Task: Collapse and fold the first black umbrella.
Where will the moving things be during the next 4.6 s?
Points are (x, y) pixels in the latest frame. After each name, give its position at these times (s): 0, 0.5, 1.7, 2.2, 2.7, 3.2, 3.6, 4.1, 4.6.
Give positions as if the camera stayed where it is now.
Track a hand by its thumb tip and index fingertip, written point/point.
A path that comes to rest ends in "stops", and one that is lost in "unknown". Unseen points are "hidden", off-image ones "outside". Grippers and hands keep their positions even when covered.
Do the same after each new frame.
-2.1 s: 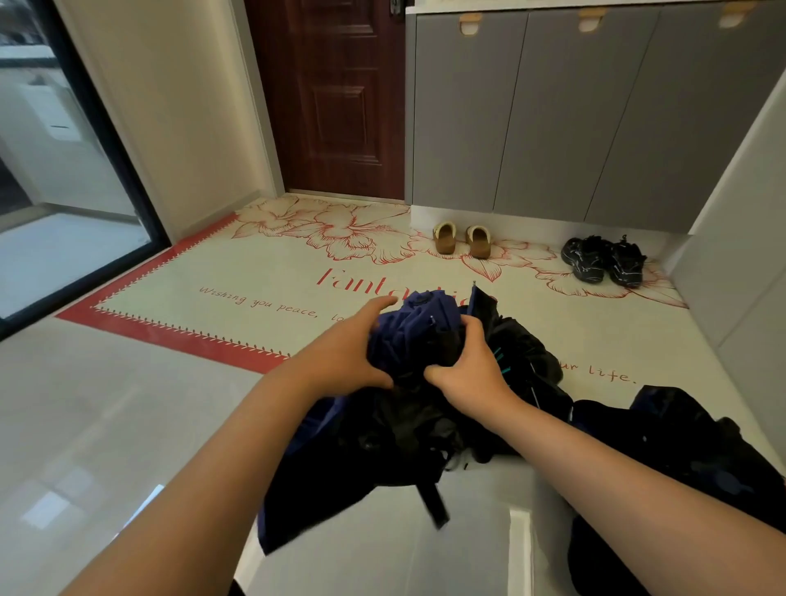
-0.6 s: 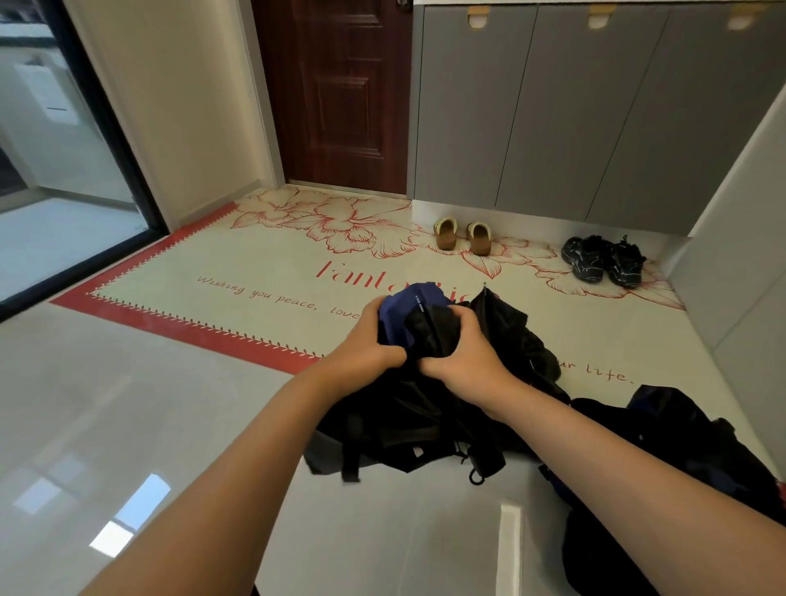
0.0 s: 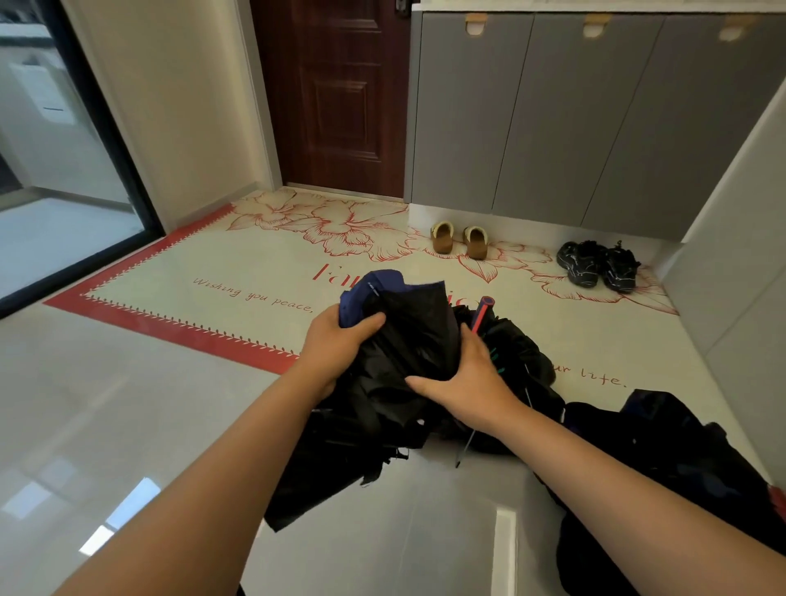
black and blue folding umbrella: (391, 369) (397, 365) (417, 333) (396, 348) (402, 347) (401, 341) (381, 345) (376, 324) (401, 299)
left hand: (382, 316)/(374, 310) (372, 368)/(344, 279) (333, 344)/(332, 366) (363, 337)/(394, 347) (377, 317)/(402, 327) (331, 341)/(330, 363) (349, 342)/(371, 347) (360, 318)/(392, 320) (367, 305)/(397, 300)
right hand: (401, 379)/(451, 319) (418, 365)/(426, 357) (421, 329)/(456, 317) (399, 348)/(400, 347) (393, 410)/(404, 333) (431, 351)/(433, 327) (404, 359)/(440, 272) (414, 302)/(394, 292) (450, 291)/(477, 237)

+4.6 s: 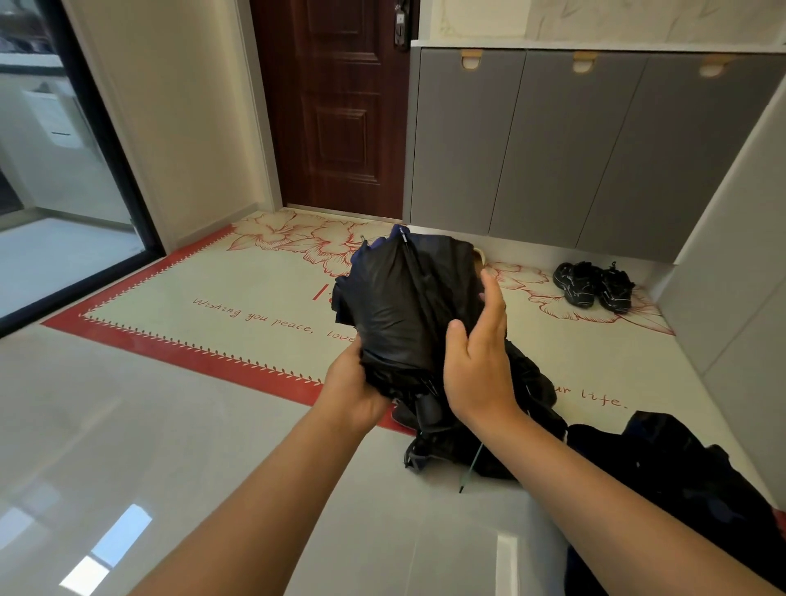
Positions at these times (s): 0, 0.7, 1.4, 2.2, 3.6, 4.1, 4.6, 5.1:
black and blue folding umbrella: (408, 326) (414, 340) (397, 348) (405, 361) (382, 391) (397, 378) (399, 362) (387, 372)
left hand: (374, 331)/(404, 325) (380, 331)/(402, 331) (362, 362)/(369, 381) (392, 345)/(397, 366) (329, 347)/(332, 329) (395, 350)/(381, 360) (363, 373)/(363, 385) (371, 366)/(387, 370)
right hand: (456, 318)/(482, 266) (403, 402)/(431, 320) (419, 375)/(442, 294) (403, 399)/(428, 320) (414, 411)/(413, 326) (412, 389)/(429, 310) (431, 380)/(443, 314) (389, 409)/(385, 369)

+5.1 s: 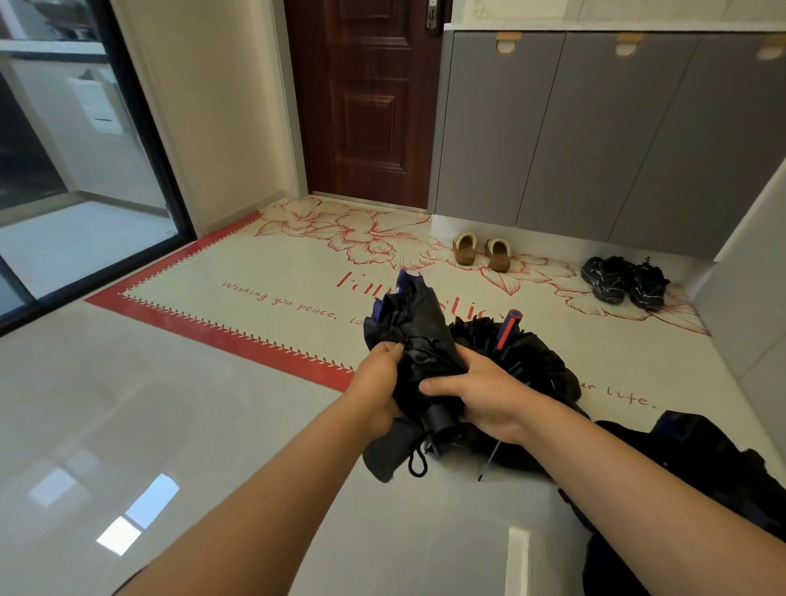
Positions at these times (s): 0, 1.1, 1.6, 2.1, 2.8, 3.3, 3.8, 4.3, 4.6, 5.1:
black and blue folding umbrella: (418, 356) (423, 338) (420, 334) (432, 331) (431, 326) (416, 338) (435, 331) (445, 320) (423, 328) (446, 341)
left hand: (401, 350)/(417, 354) (380, 348)/(385, 368) (393, 330)/(407, 340) (414, 319)/(424, 339) (385, 326)/(384, 346) (385, 336)/(398, 341) (417, 319)/(421, 338) (394, 336)/(397, 358) (396, 340)/(410, 348) (417, 337)/(421, 351)
right hand: (418, 392)/(415, 353) (439, 380)/(454, 307) (428, 376)/(452, 302) (417, 401)/(461, 312) (452, 359)/(471, 299) (430, 370)/(434, 326) (431, 380)/(464, 317) (463, 349)/(482, 293) (430, 362)/(438, 315) (425, 371)/(430, 356)

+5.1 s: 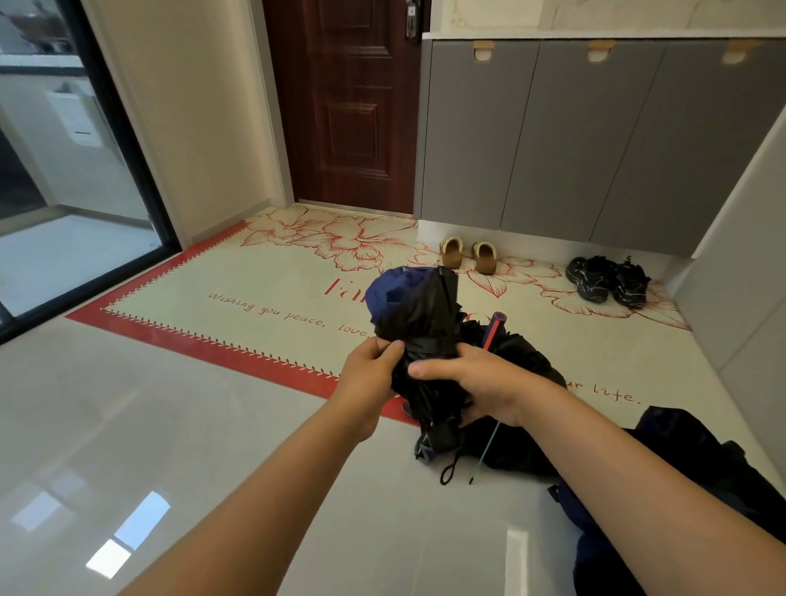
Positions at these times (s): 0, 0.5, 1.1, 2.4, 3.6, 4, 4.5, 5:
black and blue folding umbrella: (426, 347) (426, 327) (407, 338) (418, 325) (414, 324) (421, 316) (398, 336) (406, 354)
left hand: (398, 344)/(403, 357) (399, 333)/(400, 348) (378, 345)/(388, 359) (393, 341)/(402, 356) (397, 334)/(407, 338) (395, 323)/(406, 321) (392, 337)/(397, 343) (409, 371)/(403, 369)
right hand: (405, 377)/(411, 362) (422, 365)/(446, 346) (409, 371)/(409, 354) (425, 350)/(440, 346) (409, 359)/(425, 330) (415, 351)/(409, 322) (394, 360)/(405, 319) (414, 343)/(425, 332)

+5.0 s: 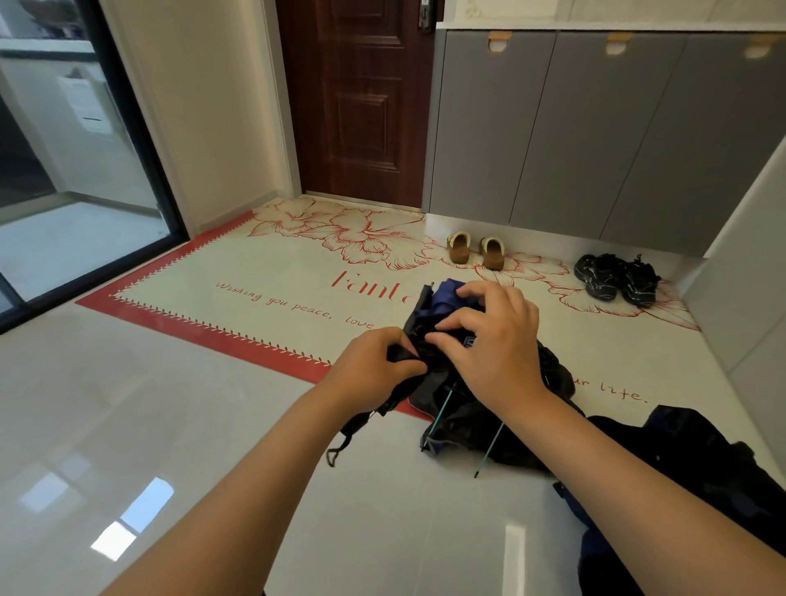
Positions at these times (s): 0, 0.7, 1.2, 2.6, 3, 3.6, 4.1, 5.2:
black and blue folding umbrella: (420, 344) (423, 372) (418, 375) (412, 374) (421, 380) (425, 394) stops
left hand: (423, 361)/(417, 360) (430, 392)/(410, 352) (432, 395)/(418, 335) (411, 397)/(411, 372) (422, 406)/(419, 381) (437, 403)/(429, 390) (424, 390)/(420, 408) (440, 414)/(430, 415)
right hand: (429, 333)/(440, 323) (421, 367)/(407, 346) (422, 366)/(429, 372) (428, 371)/(419, 371) (420, 386)/(423, 351) (430, 395)/(423, 380) (443, 381)/(446, 388) (439, 380)/(426, 376)

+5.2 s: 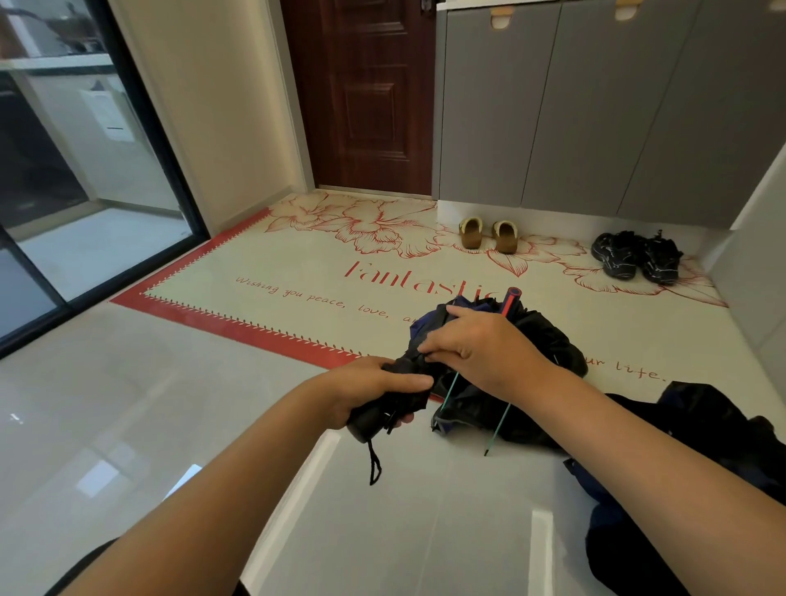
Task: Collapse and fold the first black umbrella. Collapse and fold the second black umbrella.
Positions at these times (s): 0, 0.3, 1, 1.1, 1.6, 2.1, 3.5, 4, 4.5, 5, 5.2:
black and blue folding umbrella: (411, 369) (397, 362) (408, 371) (407, 370) (418, 365) (420, 367) (425, 344) (401, 431) (369, 457) (378, 481) (378, 481)
left hand: (429, 385)/(422, 387) (402, 386)/(396, 381) (411, 392)/(407, 377) (412, 389)/(408, 373) (423, 379)/(418, 355) (422, 379)/(423, 355) (404, 338)/(393, 318) (391, 413)/(390, 403) (353, 453)/(356, 429) (376, 430)/(378, 413) (412, 379)/(411, 368)
right hand: (428, 353)/(416, 351) (441, 371)/(434, 377) (430, 358)/(423, 367) (419, 354)/(418, 361) (418, 363)/(416, 344) (424, 367)/(420, 347) (413, 353)/(422, 345) (416, 445)/(413, 428) (382, 462)/(380, 449) (403, 428)/(395, 424) (444, 371)/(435, 373)

